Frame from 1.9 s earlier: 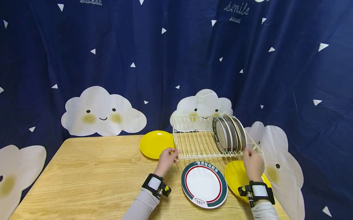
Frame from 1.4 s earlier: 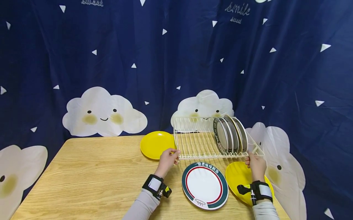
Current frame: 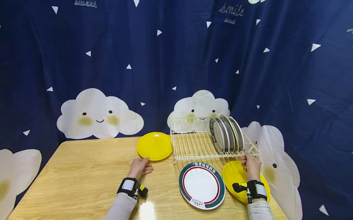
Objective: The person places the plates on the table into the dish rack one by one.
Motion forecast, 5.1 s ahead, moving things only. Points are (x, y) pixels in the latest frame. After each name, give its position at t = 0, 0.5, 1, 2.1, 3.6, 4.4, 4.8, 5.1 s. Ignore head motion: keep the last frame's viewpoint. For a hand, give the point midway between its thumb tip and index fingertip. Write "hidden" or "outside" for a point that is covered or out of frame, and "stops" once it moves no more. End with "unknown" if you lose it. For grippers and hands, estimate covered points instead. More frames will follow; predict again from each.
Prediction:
yellow plate: (155, 146) (154, 145) (150, 147) (161, 144) (211, 146) (224, 126) (215, 126) (213, 130)
left hand: (150, 159) (148, 158) (143, 155) (151, 154) (171, 157) (177, 149) stops
right hand: (245, 153) (245, 154) (245, 154) (218, 156) (230, 156) (242, 140) (227, 131) (222, 131)

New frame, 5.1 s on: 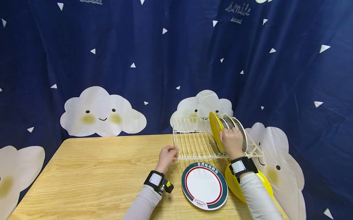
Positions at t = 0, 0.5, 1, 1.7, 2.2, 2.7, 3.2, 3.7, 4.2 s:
left hand: (180, 148) (179, 148) (180, 148) (180, 148) (180, 148) (180, 148) (178, 149) (181, 170) (187, 182)
right hand: (226, 132) (222, 136) (219, 141) (230, 147) (251, 152) (263, 156) (261, 155) stops

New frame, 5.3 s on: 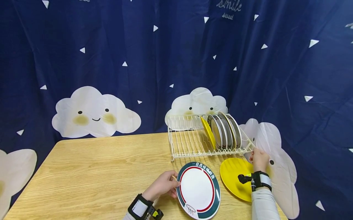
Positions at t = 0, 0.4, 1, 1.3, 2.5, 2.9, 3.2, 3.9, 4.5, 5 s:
white plate with teal and red rim: (198, 190) (200, 183) (196, 163) (193, 158) (205, 152) (215, 137) (216, 125) (200, 125) (200, 132) (200, 131)
left hand: (182, 182) (181, 176) (177, 164) (176, 162) (172, 155) (173, 147) stops
right hand: (254, 151) (254, 151) (247, 153) (230, 155) (227, 157) (237, 147) (235, 137) (212, 125) (206, 131) (207, 136)

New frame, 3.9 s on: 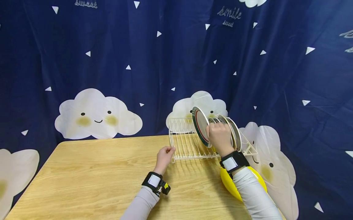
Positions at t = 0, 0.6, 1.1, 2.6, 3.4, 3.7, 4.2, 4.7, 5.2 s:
white plate with teal and red rim: (202, 127) (201, 134) stops
yellow plate: (233, 184) (233, 184) (233, 184) (233, 184) (233, 184) (241, 176) (241, 175) (249, 173) (250, 158)
right hand: (213, 127) (207, 133) (208, 138) (252, 161) (268, 194) (264, 195) (271, 194) (284, 187) (287, 174)

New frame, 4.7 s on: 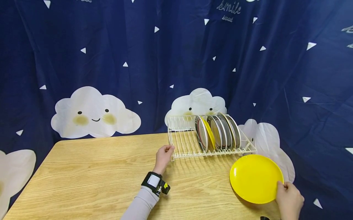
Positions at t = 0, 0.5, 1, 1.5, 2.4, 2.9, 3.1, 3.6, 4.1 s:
yellow plate: (256, 179) (260, 166) (236, 141) (210, 126) (195, 133) stops
right hand: (284, 184) (287, 171) (260, 143) (227, 126) (204, 128) (200, 135) (200, 136) (202, 139) (204, 140)

